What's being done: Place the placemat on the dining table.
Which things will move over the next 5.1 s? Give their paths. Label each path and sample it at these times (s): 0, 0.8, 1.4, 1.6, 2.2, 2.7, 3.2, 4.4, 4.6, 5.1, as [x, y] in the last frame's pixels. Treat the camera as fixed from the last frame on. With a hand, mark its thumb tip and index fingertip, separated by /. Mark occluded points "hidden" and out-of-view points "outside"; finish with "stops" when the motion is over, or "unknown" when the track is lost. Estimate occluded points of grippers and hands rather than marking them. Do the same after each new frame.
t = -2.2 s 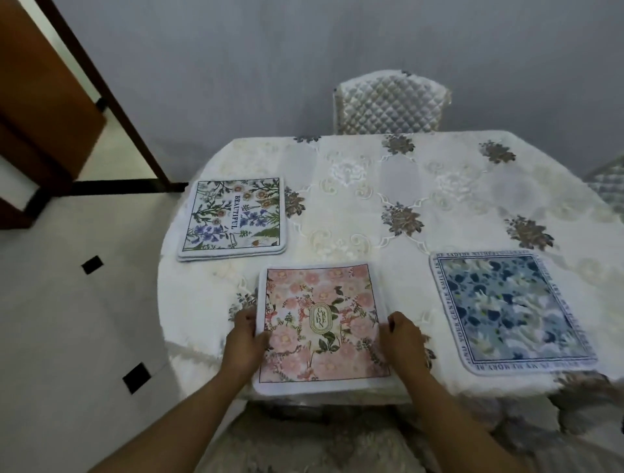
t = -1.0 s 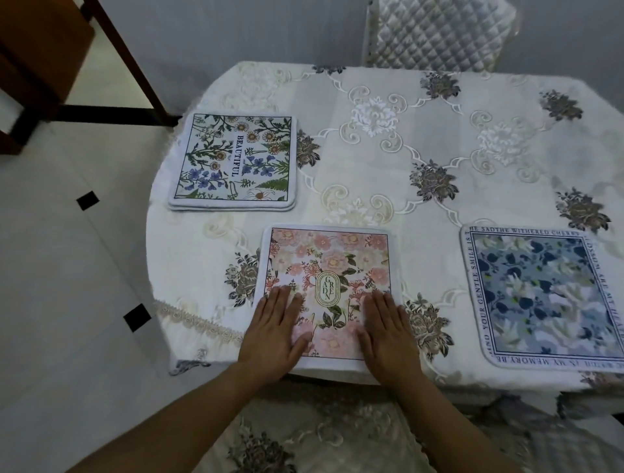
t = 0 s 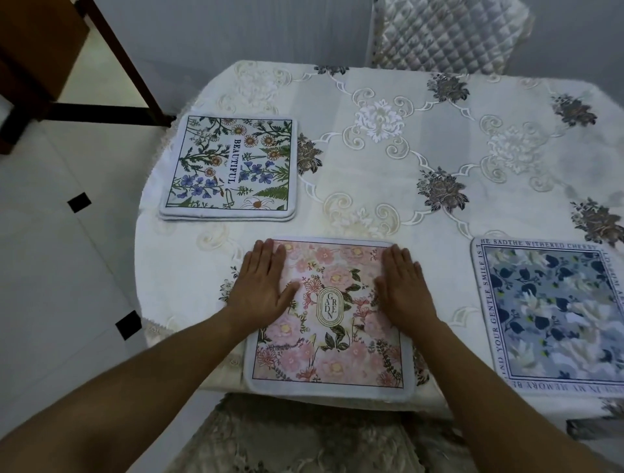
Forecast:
wildflower placemat with BEAUTIFUL in capitals: [232, 164] [232, 164] [232, 164] [232, 164] [232, 164] [232, 164] [232, 164] [229, 159] [226, 155] [232, 126]
left hand: [295, 282]/[278, 246] [274, 371]/[266, 333] outside/[87, 412] outside outside outside [62, 96]/[90, 80] [206, 120]/[227, 114] [214, 105]/[225, 99] [220, 74]/[221, 76]
right hand: [381, 274]/[390, 251] [363, 358]/[374, 335] [172, 431]/[198, 356] [38, 459]/[74, 384] outside [13, 191]/[58, 157] [88, 144]/[137, 140] [203, 167]/[228, 191] [207, 176]/[215, 187] [223, 159]/[209, 154]

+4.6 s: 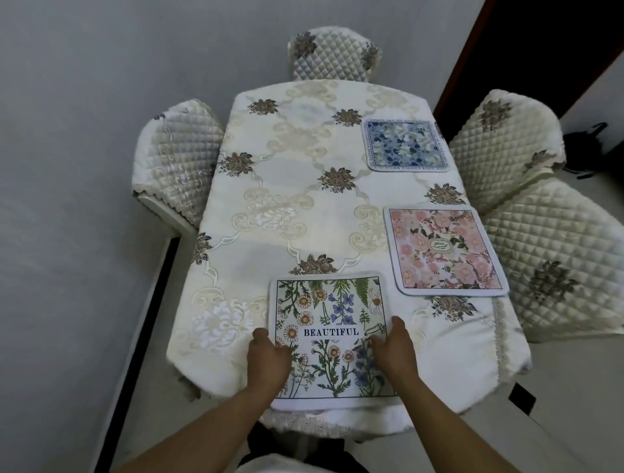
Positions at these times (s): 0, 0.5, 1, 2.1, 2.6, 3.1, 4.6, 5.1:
wildflower placemat with BEAUTIFUL in capitals: [331, 336] [315, 321] [229, 304] [144, 194] [198, 156] [230, 152] [264, 156] [265, 156]
left hand: [284, 348]/[272, 338] [263, 332]/[261, 333] [161, 324]/[160, 329] [71, 179]/[71, 180] [152, 131]/[149, 133] [209, 117]/[205, 116] [257, 127]/[256, 126] [251, 144]/[267, 146]
right hand: [374, 338]/[384, 328] [373, 311]/[379, 318] [291, 291]/[292, 287] [191, 193]/[194, 202] [227, 166]/[226, 173] [232, 176]/[226, 182] [258, 177]/[254, 177] [248, 149]/[264, 155]

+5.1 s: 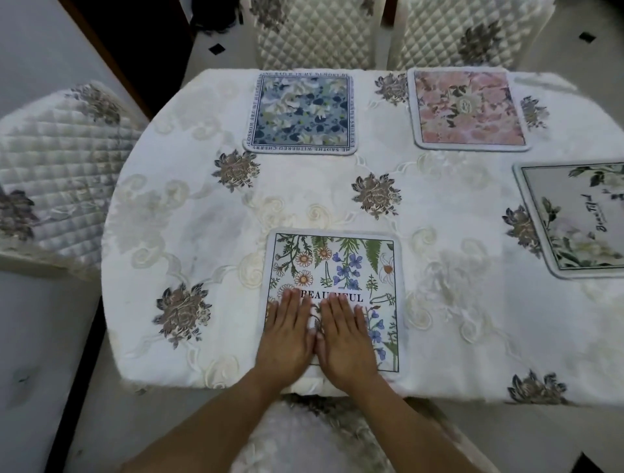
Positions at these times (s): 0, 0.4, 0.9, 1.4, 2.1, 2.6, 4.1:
left hand: [311, 326]/[305, 299] [297, 329]/[287, 292] [334, 254]/[322, 226] [303, 277]/[288, 246] [327, 354]/[306, 337] [502, 381]/[490, 358] outside
right hand: [318, 332]/[326, 303] [366, 324]/[373, 294] [331, 251]/[333, 224] [384, 285]/[392, 256] [433, 358]/[434, 337] outside outside

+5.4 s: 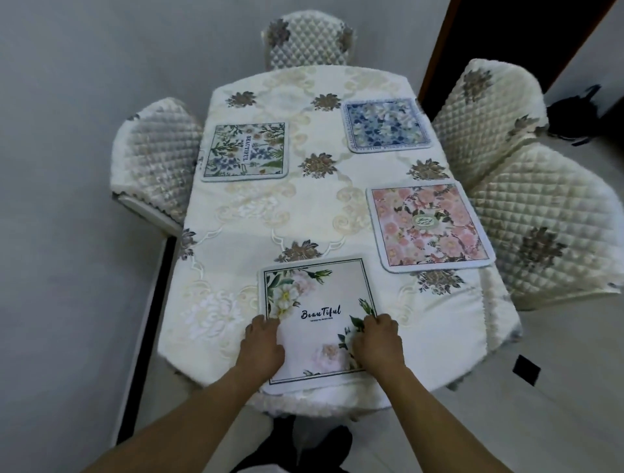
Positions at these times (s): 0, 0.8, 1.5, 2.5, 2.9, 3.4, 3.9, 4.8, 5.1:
white placemat with roses and Beautiful script: [319, 319] [323, 297] [475, 313] outside outside outside outside outside outside
left hand: [277, 347]/[276, 323] [269, 297]/[268, 282] [416, 279]/[409, 267] outside outside outside outside [513, 3]/[515, 7] [455, 3]/[457, 8]
right hand: [363, 336]/[367, 329] [389, 304]/[388, 316] [582, 374]/[578, 391] outside outside outside outside outside outside

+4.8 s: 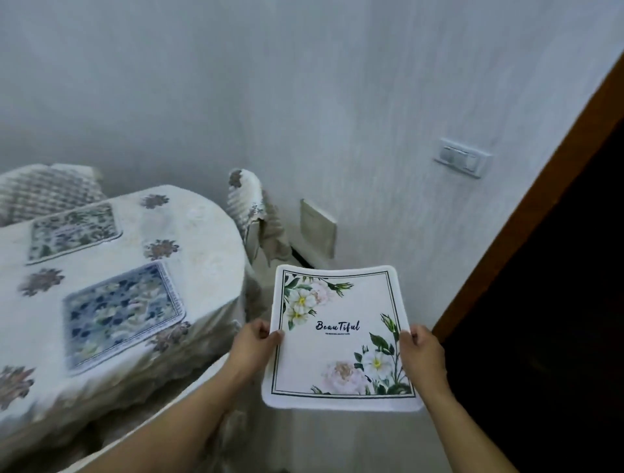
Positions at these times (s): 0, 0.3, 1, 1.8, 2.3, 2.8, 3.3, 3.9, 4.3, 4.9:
white placemat with roses and Beautiful script: [338, 333] [316, 268] [252, 186] [177, 204] [179, 223] stops
left hand: [281, 331]/[274, 340] [273, 266]/[269, 273] [230, 205]/[231, 209] [181, 217]/[184, 216] [192, 230]/[197, 228] [199, 217]/[186, 227] [203, 221]/[192, 233] [159, 233]/[142, 244] [168, 230]/[151, 244] [211, 217]/[206, 234]
right hand: [406, 335]/[409, 350] [365, 259]/[367, 267] [277, 161]/[282, 167] [179, 179]/[186, 177] [172, 200]/[177, 199] [199, 213]/[184, 221] [189, 206]/[174, 210] [155, 232]/[139, 240] [155, 217]/[137, 220] [198, 204]/[186, 209]

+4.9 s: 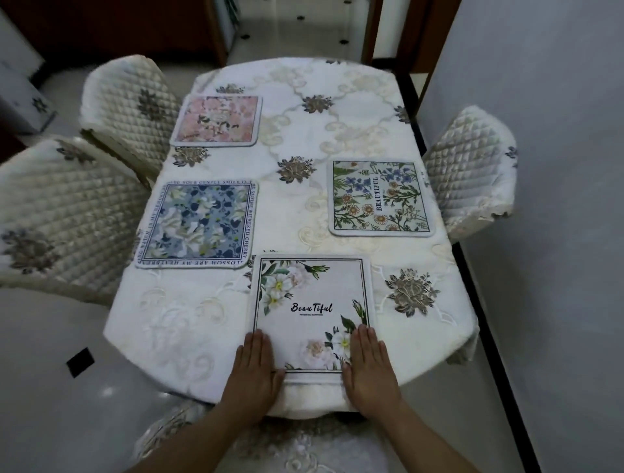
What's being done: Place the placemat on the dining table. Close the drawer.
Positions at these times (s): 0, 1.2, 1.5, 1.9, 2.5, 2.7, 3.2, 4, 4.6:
left hand: [282, 368]/[263, 345] outside outside outside outside outside outside outside outside
right hand: [347, 363]/[358, 339] outside outside outside outside outside outside outside outside

